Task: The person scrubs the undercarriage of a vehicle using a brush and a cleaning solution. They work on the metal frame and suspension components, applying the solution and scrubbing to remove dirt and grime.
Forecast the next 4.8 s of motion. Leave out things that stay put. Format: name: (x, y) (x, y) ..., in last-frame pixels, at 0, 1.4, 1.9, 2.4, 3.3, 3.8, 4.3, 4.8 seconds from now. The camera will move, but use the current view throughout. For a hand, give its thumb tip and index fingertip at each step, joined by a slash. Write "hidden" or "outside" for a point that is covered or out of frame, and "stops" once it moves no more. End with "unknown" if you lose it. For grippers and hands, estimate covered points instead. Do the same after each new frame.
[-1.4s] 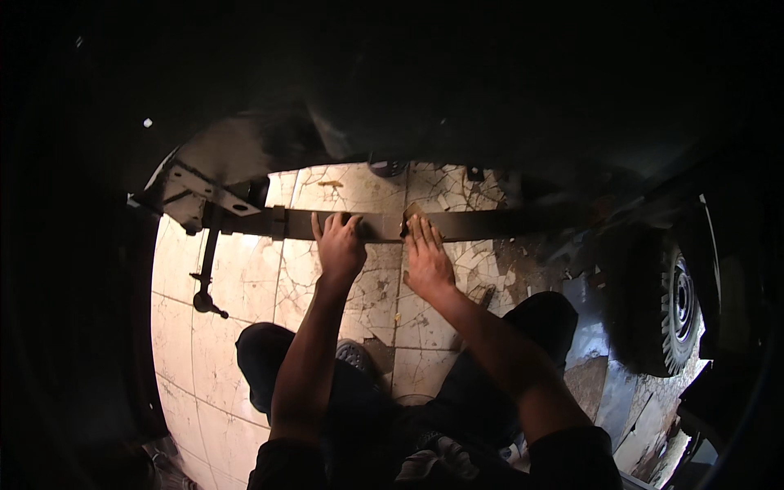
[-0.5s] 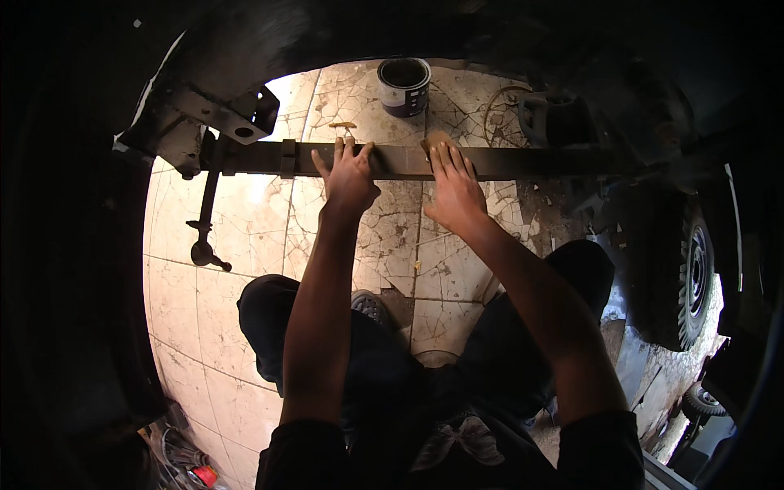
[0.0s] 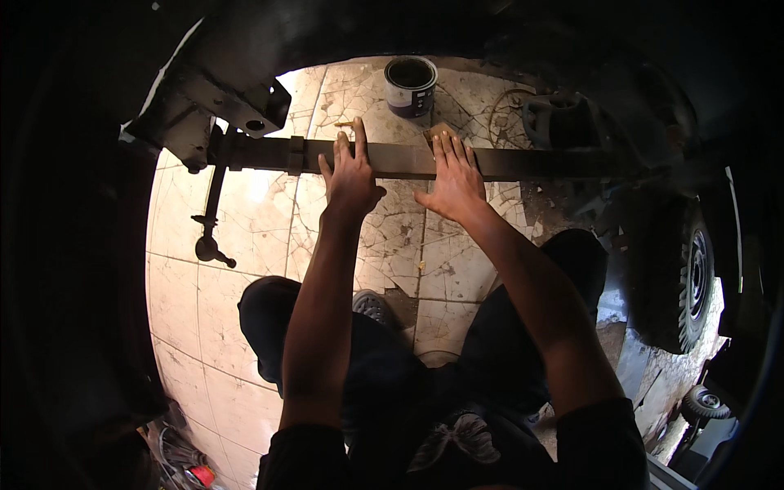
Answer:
small brown sandpaper pad: (442, 138) (452, 166) (445, 162) (474, 163) (471, 156) (402, 149) (423, 161) (454, 158)
left hand: (383, 190)/(358, 119) (411, 130)/(411, 115) (403, 184)/(404, 167) (454, 195)/(459, 170) (408, 195)/(400, 156) (394, 200)/(380, 154) (407, 198)/(405, 161) (446, 190)/(446, 161)
right hand: (421, 192)/(442, 136) (447, 213)/(460, 165) (431, 214)/(448, 162) (474, 210)/(475, 168) (463, 208)/(473, 154) (404, 203)/(403, 148) (436, 214)/(424, 166) (447, 219)/(454, 167)

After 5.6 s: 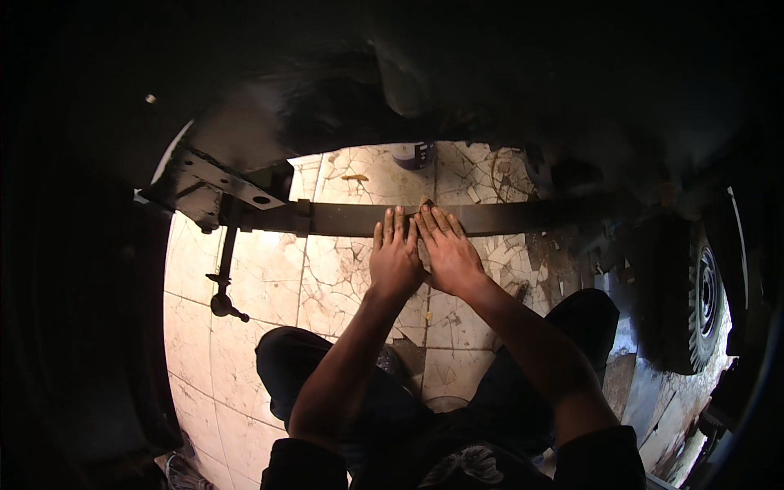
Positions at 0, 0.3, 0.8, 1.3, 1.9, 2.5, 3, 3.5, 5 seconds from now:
small brown sandpaper pad: (428, 212) (415, 200) (433, 215) (440, 218) (433, 221) (425, 203) (449, 212) (431, 212) (440, 221)
left hand: (415, 254)/(411, 216) (406, 243)/(397, 209) (418, 229)/(426, 209) (405, 242)/(414, 224) (416, 239)/(410, 214) (403, 260)/(389, 227) (418, 235)/(409, 197) (399, 246)/(388, 206) (410, 257)/(407, 214)
right hand: (422, 269)/(422, 214) (412, 253)/(414, 194) (440, 278)/(439, 221) (449, 277)/(441, 223) (439, 281)/(437, 225) (431, 247)/(428, 201) (443, 266)/(445, 210) (433, 271)/(435, 210) (439, 277)/(439, 221)

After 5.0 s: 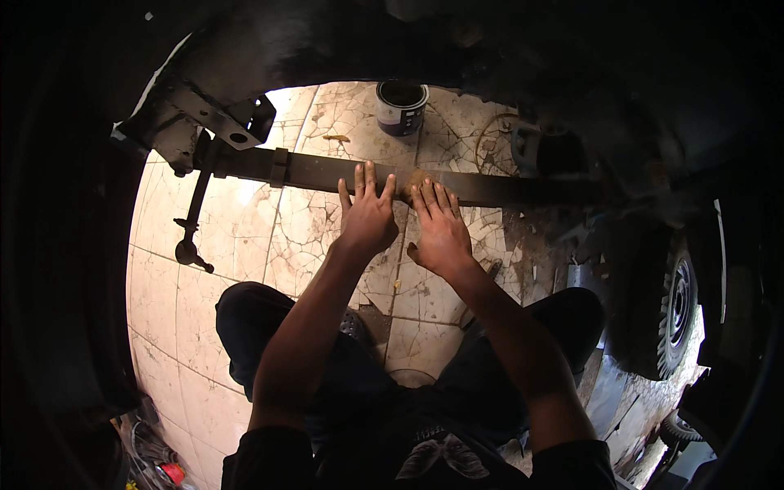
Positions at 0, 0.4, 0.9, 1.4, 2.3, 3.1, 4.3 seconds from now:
small brown sandpaper pad: (421, 185) (413, 166) (411, 165) (423, 188) (414, 170) (426, 168) (332, 178)
left hand: (387, 218)/(388, 174) (393, 214)/(388, 168) (367, 203)/(365, 158) (389, 207)/(391, 160) (374, 210)/(369, 172) (387, 185)/(386, 147) (275, 229)/(271, 199)
right hand: (414, 243)/(421, 185) (408, 219)/(415, 163) (410, 218)/(413, 162) (432, 237)/(426, 187) (405, 214)/(409, 156) (407, 221)/(426, 163) (340, 233)/(334, 174)

